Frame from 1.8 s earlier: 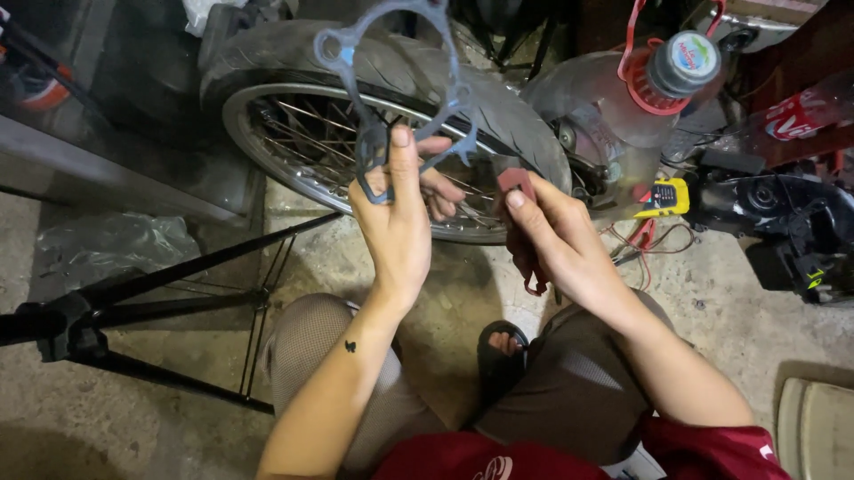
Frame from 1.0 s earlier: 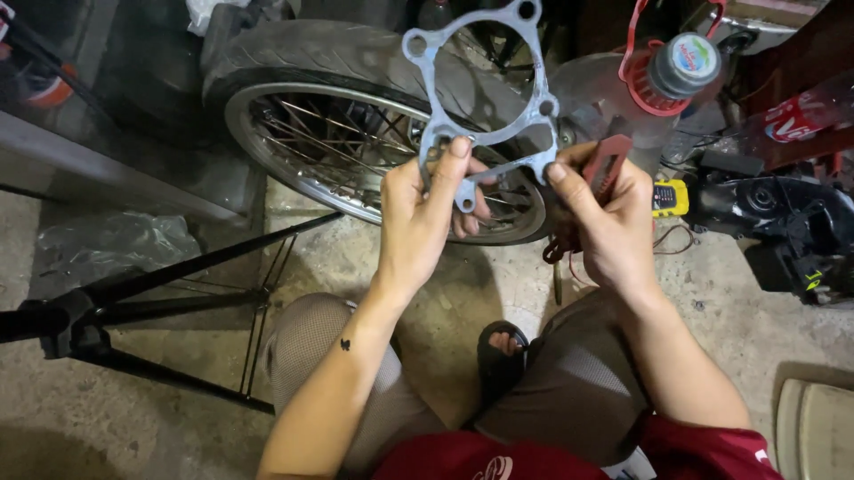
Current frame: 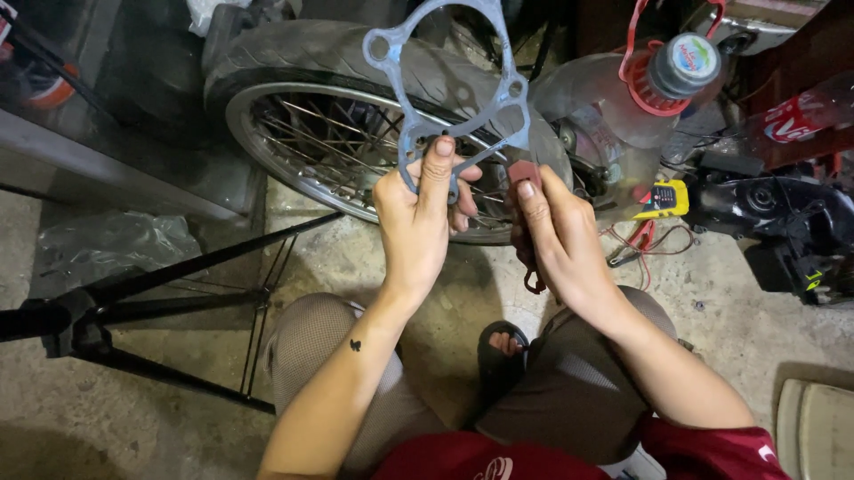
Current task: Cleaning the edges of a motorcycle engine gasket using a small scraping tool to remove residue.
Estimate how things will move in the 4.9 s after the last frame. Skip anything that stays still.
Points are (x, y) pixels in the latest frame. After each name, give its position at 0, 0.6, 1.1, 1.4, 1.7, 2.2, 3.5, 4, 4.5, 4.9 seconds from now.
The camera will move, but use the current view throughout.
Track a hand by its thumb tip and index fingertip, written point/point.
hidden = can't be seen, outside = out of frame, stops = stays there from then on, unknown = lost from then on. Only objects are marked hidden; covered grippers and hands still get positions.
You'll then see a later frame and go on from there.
left hand: (445, 143)/(480, 176) (447, 146)/(484, 178) (445, 147)/(482, 179) (446, 145)/(484, 177) (444, 145)/(484, 177) (443, 145)/(483, 176) (454, 147)/(488, 177) (459, 146)/(494, 168) (479, 154)/(496, 167) (480, 157)/(498, 172)

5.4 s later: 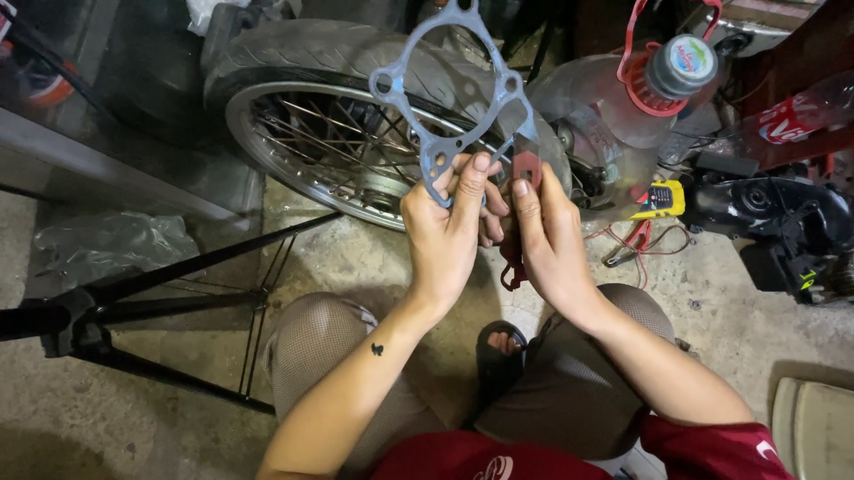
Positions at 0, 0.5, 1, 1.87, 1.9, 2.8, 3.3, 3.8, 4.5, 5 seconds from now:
blue-grey engine gasket: (458, 104) (457, 103) (458, 101) (455, 100) (455, 100) (463, 102) (510, 110) (502, 109) (485, 105) (481, 109)
red utility knife: (520, 211) (524, 209) (523, 212) (521, 216) (521, 216) (542, 206) (587, 193) (579, 195) (564, 204) (568, 209)
left hand: (479, 159)/(499, 173) (479, 156)/(498, 170) (480, 155)/(499, 171) (475, 153)/(496, 169) (476, 152)/(496, 169) (480, 159)/(503, 176) (505, 169)/(519, 195) (483, 156)/(481, 153) (516, 174)/(499, 170) (516, 184)/(500, 172)
right hand: (525, 183)/(511, 191) (530, 181)/(514, 187) (524, 181)/(507, 186) (522, 185)/(504, 199) (522, 184)/(505, 198) (536, 181)/(522, 175) (550, 168)/(556, 182) (557, 178)/(554, 185) (539, 184)/(536, 196) (541, 188)/(557, 214)

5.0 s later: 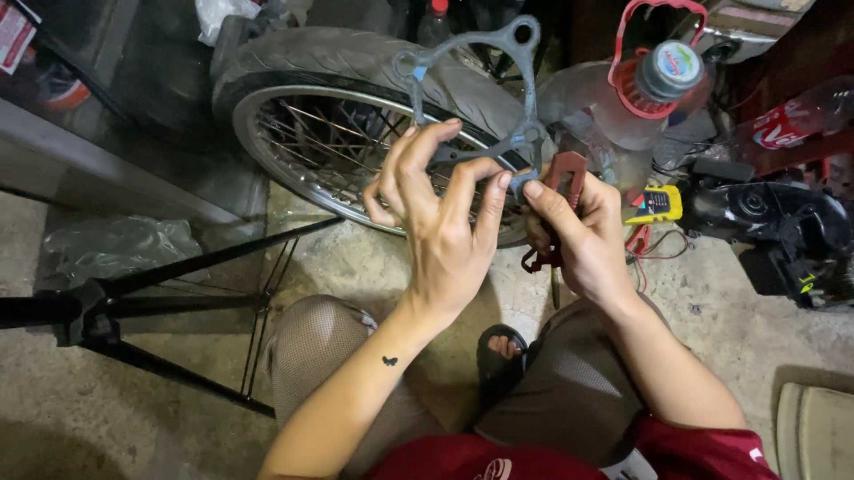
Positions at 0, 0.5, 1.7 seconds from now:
blue-grey engine gasket: (472, 109) (512, 98) (487, 77)
red utility knife: (558, 204) (593, 187) (523, 199)
left hand: (506, 178)/(492, 169) (433, 144)/(413, 114) (459, 154)/(470, 185)
right hand: (531, 184)/(547, 209) (569, 165)/(569, 166) (515, 187)/(536, 124)

